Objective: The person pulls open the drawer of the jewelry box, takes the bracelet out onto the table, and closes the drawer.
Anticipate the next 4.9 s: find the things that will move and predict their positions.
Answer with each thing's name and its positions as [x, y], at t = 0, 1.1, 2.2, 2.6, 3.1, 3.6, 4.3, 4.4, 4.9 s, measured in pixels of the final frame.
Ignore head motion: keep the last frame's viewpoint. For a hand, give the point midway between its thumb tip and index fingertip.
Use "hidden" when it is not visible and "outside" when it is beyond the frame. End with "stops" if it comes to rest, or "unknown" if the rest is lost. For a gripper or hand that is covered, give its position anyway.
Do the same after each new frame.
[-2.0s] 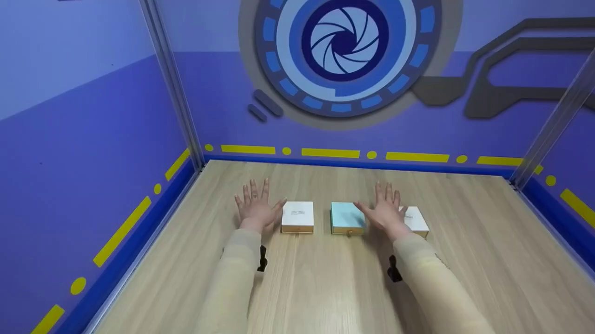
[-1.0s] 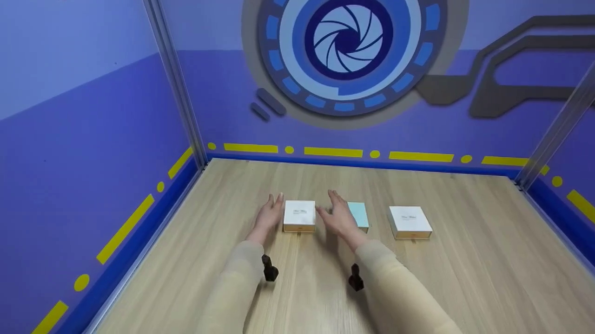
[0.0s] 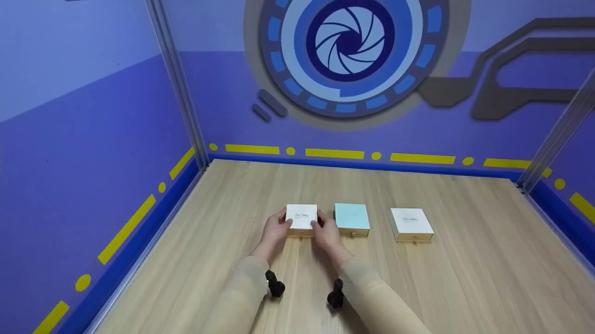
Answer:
white jewelry box with drawer: [301, 219] [304, 235] [325, 251] [335, 254] [347, 257] [348, 257] [349, 259] stops
left hand: [293, 216] [294, 232] [313, 245] [324, 247] [335, 250] [337, 251] [341, 254] [342, 256] [346, 259]
right hand: [319, 217] [323, 231] [342, 247] [354, 250] [364, 253] [365, 254] [361, 252] [360, 251] [371, 260]

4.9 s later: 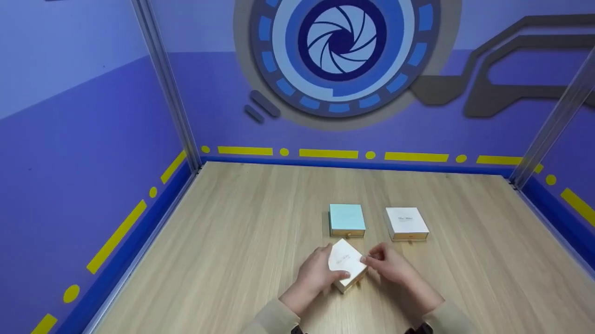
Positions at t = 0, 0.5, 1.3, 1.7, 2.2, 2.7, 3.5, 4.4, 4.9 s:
right hand: [367, 261] [363, 273] [367, 259] [367, 257] [367, 256] [369, 263] [372, 268] [379, 269] [385, 269]

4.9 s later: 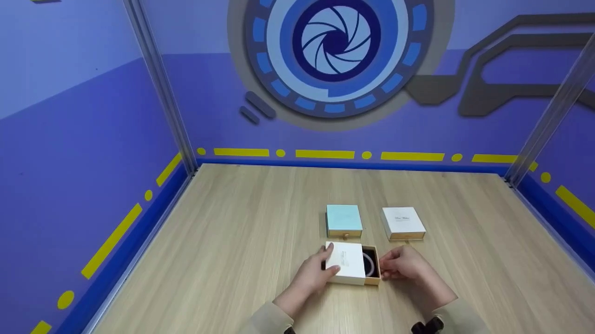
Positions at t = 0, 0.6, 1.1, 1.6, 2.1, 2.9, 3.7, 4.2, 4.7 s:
right hand: [382, 269] [389, 270] [392, 270] [395, 270] [395, 271] [397, 271] [399, 271] [398, 273] [398, 255]

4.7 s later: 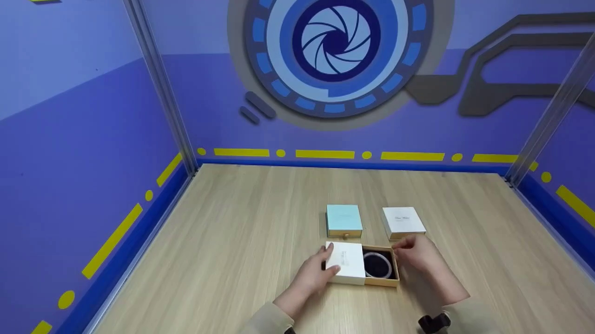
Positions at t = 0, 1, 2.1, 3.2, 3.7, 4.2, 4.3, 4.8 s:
pale pink bangle bracelet: [377, 265] [376, 265] [376, 264] [378, 262] [384, 260] [393, 258] [395, 257] [407, 256]
right hand: [398, 255] [386, 257] [383, 258] [386, 255] [392, 253] [402, 252] [405, 252] [418, 252]

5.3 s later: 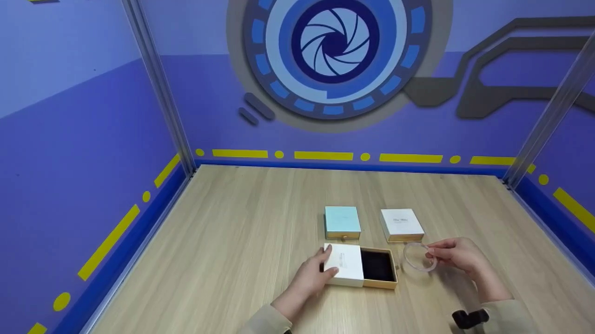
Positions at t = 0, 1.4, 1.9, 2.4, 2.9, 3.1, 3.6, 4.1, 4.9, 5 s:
pale pink bangle bracelet: [420, 257] [446, 261] stops
right hand: [430, 253] [457, 259] [461, 257] [462, 260] [462, 261] [462, 261] [462, 261] [462, 261] [463, 251] [461, 250]

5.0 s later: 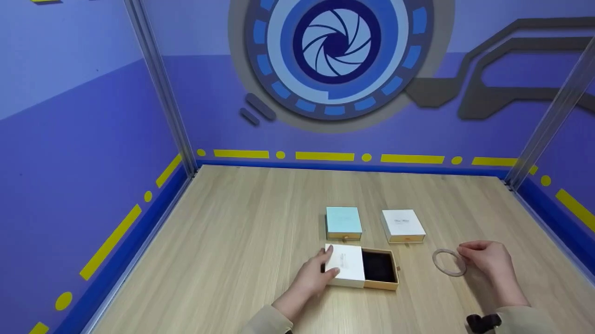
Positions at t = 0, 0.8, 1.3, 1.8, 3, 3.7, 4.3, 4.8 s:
right hand: [462, 251] [440, 252] [422, 258] [413, 262] [395, 267] stops

